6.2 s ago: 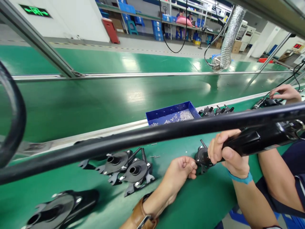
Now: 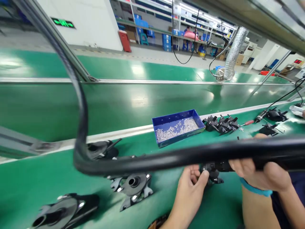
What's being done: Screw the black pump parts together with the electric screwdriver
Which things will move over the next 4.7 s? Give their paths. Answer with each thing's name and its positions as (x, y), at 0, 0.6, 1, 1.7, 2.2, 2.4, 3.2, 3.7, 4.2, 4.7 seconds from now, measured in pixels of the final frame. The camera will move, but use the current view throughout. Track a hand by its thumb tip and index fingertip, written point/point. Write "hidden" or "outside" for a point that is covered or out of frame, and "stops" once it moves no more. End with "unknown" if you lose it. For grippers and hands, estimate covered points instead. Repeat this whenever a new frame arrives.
black electric screwdriver: hidden hidden (254, 147) (248, 146) (288, 164) (277, 166) (270, 165) (270, 162) (272, 159) (270, 158)
black plastic pump assembly: (211, 172) (206, 169) (206, 169) (206, 169) (206, 169) (206, 169) (205, 170) (206, 170) (206, 169) (207, 167)
left hand: (208, 169)/(201, 170) (176, 130)/(172, 125) unknown

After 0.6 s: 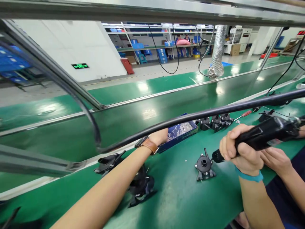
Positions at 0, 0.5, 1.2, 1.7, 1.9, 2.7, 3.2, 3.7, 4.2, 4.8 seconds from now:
black electric screwdriver: hidden (246, 138) (222, 139) (239, 151) (229, 155) (221, 154) (228, 151) (226, 149) (231, 148) (227, 143)

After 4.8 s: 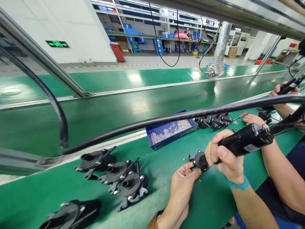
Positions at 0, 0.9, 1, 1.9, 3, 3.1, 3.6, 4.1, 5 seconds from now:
black electric screwdriver: (238, 143) (222, 133) (222, 133) (211, 134) (256, 128) (250, 126) (234, 123) (210, 129) (237, 142)
black plastic pump assembly: (199, 162) (202, 161) (202, 161) (201, 162) (203, 161) (203, 161) (203, 161) (203, 161) (192, 163)
left hand: (204, 168)/(199, 165) (204, 169)/(201, 164) (204, 169)/(201, 164) (203, 168)/(200, 164) (172, 138)/(171, 139) (167, 132)/(166, 133) (166, 133)/(162, 134) (195, 173)/(191, 182) (196, 179)/(191, 183)
right hand: (219, 149)/(218, 143) (206, 140)/(206, 137) (205, 140)/(204, 136) (198, 146)/(196, 140) (235, 135)/(232, 130) (229, 132)/(228, 127) (215, 131)/(217, 129) (198, 142)/(203, 140) (216, 151)/(214, 145)

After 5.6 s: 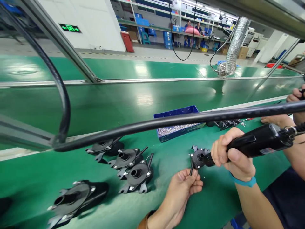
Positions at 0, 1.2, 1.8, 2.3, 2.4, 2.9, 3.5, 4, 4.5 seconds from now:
black electric screwdriver: (250, 144) (254, 145) (250, 144) (249, 141) (250, 140) (251, 141) (249, 142) (252, 141) (251, 138)
black plastic pump assembly: (199, 158) (199, 158) (199, 157) (200, 155) (200, 155) (202, 152) stops
left hand: (202, 170)/(199, 177) (195, 177)/(196, 171) (193, 164)/(197, 169) (196, 155)/(197, 165) (196, 154)/(197, 165) (198, 155)/(199, 165) (197, 158)/(202, 162) (210, 155)/(201, 162) (205, 154)/(199, 162)
right hand: (229, 152)/(226, 145) (228, 156)/(225, 146) (225, 151)/(224, 145) (225, 147)/(224, 141) (225, 148)/(225, 141) (235, 142)/(231, 139) (222, 145)/(223, 139) (223, 142)/(224, 138) (234, 139)/(231, 135)

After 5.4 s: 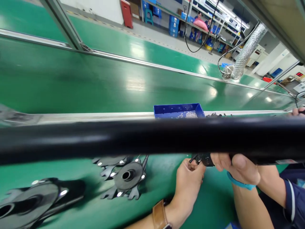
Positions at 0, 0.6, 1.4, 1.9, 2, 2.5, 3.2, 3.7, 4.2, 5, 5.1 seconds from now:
black electric screwdriver: (264, 153) (257, 145) (252, 143) (253, 143) (254, 143) (254, 147) (255, 145) (268, 139) (257, 132) (262, 135) (264, 136)
left hand: (208, 161)/(199, 167) (205, 161)/(198, 166) (206, 160)/(199, 166) (203, 169)/(195, 144) (202, 167)/(197, 141) (203, 164)/(203, 159) (200, 165)/(203, 156) (198, 170)/(200, 155) stops
right hand: (237, 157)/(230, 155) (235, 156)/(230, 149) (230, 155)/(227, 148) (228, 154)/(226, 147) (227, 154)/(226, 147) (222, 155)/(225, 150) (232, 161)/(232, 146) (238, 138)/(240, 135) (228, 144)/(233, 141) (230, 139)/(232, 141) (230, 140)/(233, 141)

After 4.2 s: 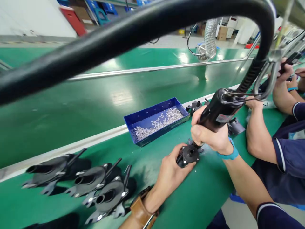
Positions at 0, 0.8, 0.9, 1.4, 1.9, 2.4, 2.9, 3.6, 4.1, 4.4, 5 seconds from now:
black electric screwdriver: (217, 114) (224, 115) (226, 115) (224, 123) (204, 124) (202, 121) (203, 118) (250, 138) (240, 134) (235, 133) (226, 127)
left hand: (192, 162)/(189, 148) (192, 162)/(189, 147) (191, 162)/(190, 147) (193, 163)/(191, 149) (193, 163)/(192, 153) (193, 162)/(191, 149) (192, 160)/(192, 154) (192, 159)/(191, 146) (191, 156)/(188, 144) stops
right hand: (187, 138)/(196, 132) (193, 131)/(198, 131) (193, 132)/(199, 131) (201, 131)/(205, 126) (179, 133)/(184, 128) (176, 127)/(185, 126) (180, 127)/(186, 122) (220, 141)/(223, 136) unknown

